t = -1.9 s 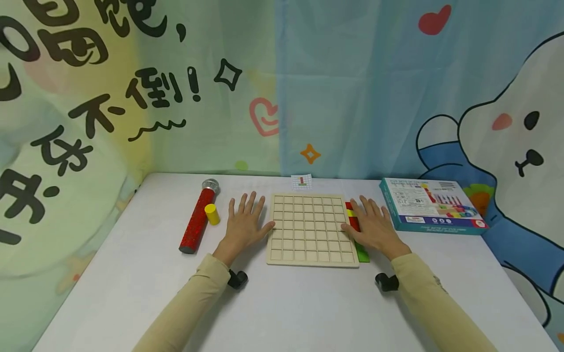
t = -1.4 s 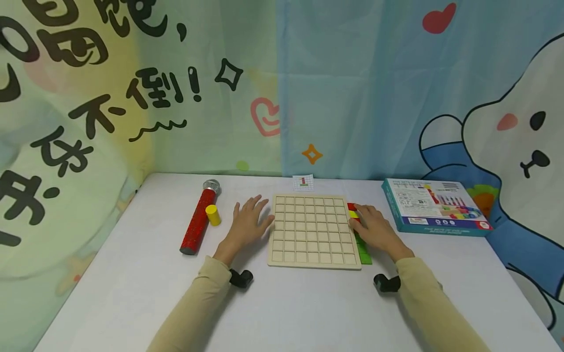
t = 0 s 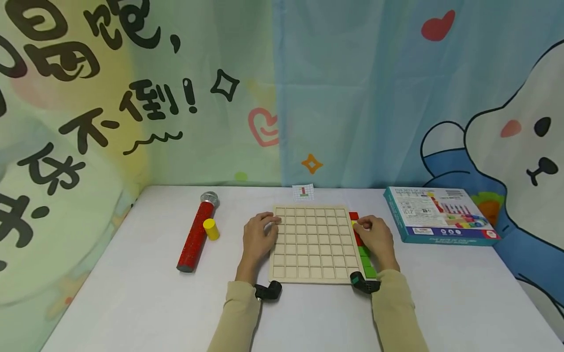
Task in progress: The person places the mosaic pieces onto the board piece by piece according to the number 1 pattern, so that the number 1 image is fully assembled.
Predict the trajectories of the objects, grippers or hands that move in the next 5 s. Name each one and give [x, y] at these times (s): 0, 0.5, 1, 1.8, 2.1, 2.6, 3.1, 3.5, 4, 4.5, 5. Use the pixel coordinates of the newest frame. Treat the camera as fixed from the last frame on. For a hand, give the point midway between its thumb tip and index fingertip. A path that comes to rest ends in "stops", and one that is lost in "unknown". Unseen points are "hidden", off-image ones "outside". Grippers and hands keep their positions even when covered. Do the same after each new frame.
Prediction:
yellow mosaic tile: [354, 223] [356, 223] [353, 220] [321, 220] [309, 220] [300, 221] stops
right hand: [362, 222] [365, 220] [357, 216] [329, 215] [318, 214] [308, 215] [307, 218] [309, 218] [337, 210] [362, 210] [360, 214]

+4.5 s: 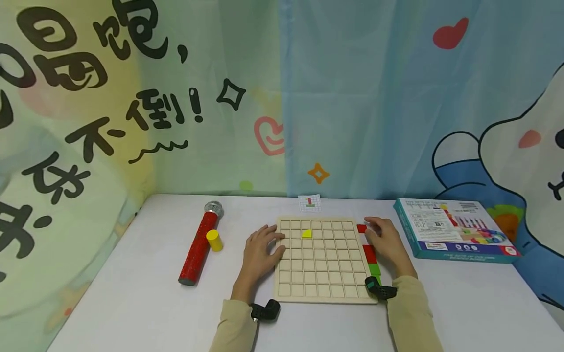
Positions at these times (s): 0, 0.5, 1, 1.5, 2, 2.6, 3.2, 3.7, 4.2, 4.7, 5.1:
red mosaic tile: [361, 229] [362, 228] [362, 229] [364, 230] [365, 227] [358, 226] [338, 226] [320, 231] stops
right hand: [370, 222] [369, 226] [371, 225] [373, 223] [375, 221] [366, 219] [346, 221] [329, 227] stops

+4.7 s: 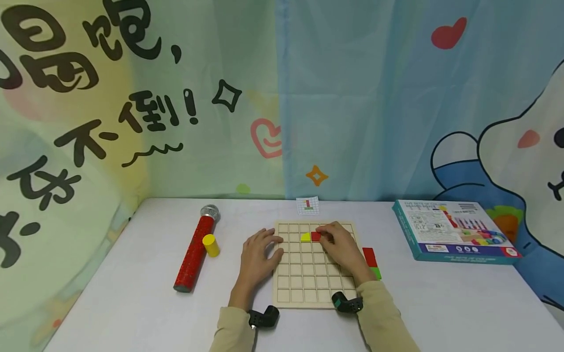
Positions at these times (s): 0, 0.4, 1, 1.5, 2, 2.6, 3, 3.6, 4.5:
red mosaic tile: [368, 252] [368, 252] [368, 252] [368, 252] [370, 252] [370, 250] [369, 249] [367, 248] [346, 245]
right hand: [324, 232] [326, 232] [364, 235] [375, 248] [375, 250] [375, 244] [371, 247] [369, 247] [348, 241]

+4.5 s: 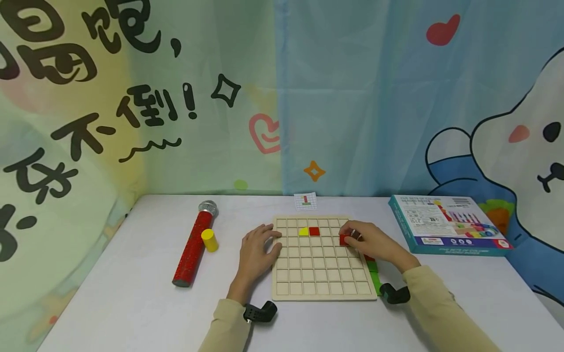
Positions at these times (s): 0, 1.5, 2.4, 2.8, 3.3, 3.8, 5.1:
red mosaic tile: [344, 240] [315, 241] stops
right hand: [346, 236] [321, 236] [331, 236] [349, 237] [364, 245] [372, 250] [376, 250]

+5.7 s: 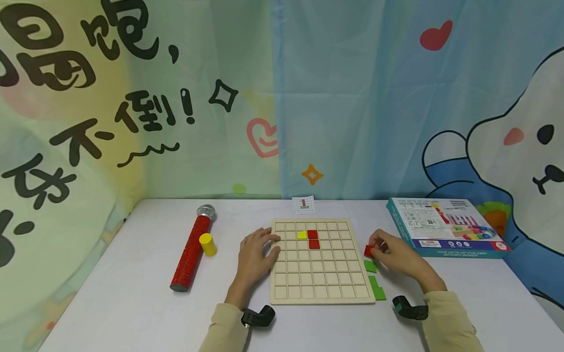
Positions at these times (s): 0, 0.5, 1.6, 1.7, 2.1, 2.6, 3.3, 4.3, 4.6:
red mosaic tile: [368, 251] [364, 248] [346, 249] [344, 250] [336, 251] [326, 250] [315, 255] stops
right hand: [374, 246] [371, 242] [355, 245] [352, 245] [344, 246] [333, 246] [323, 251] [350, 248] [359, 252]

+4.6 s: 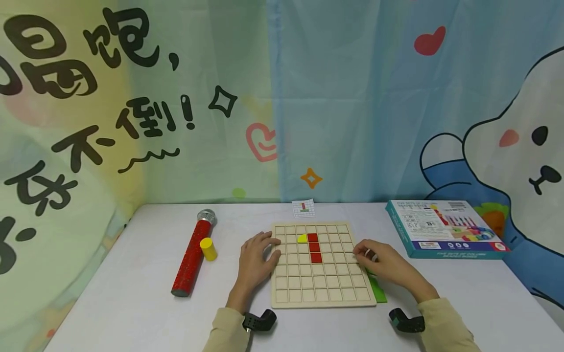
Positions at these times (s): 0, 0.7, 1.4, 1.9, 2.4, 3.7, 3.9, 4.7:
green mosaic tile: [371, 269] [371, 269] [370, 268] [371, 267] [367, 261] [331, 261] [326, 262] [310, 268]
right hand: [359, 254] [371, 265] [373, 267] [374, 266] [368, 259] [334, 261] [330, 262] [314, 266]

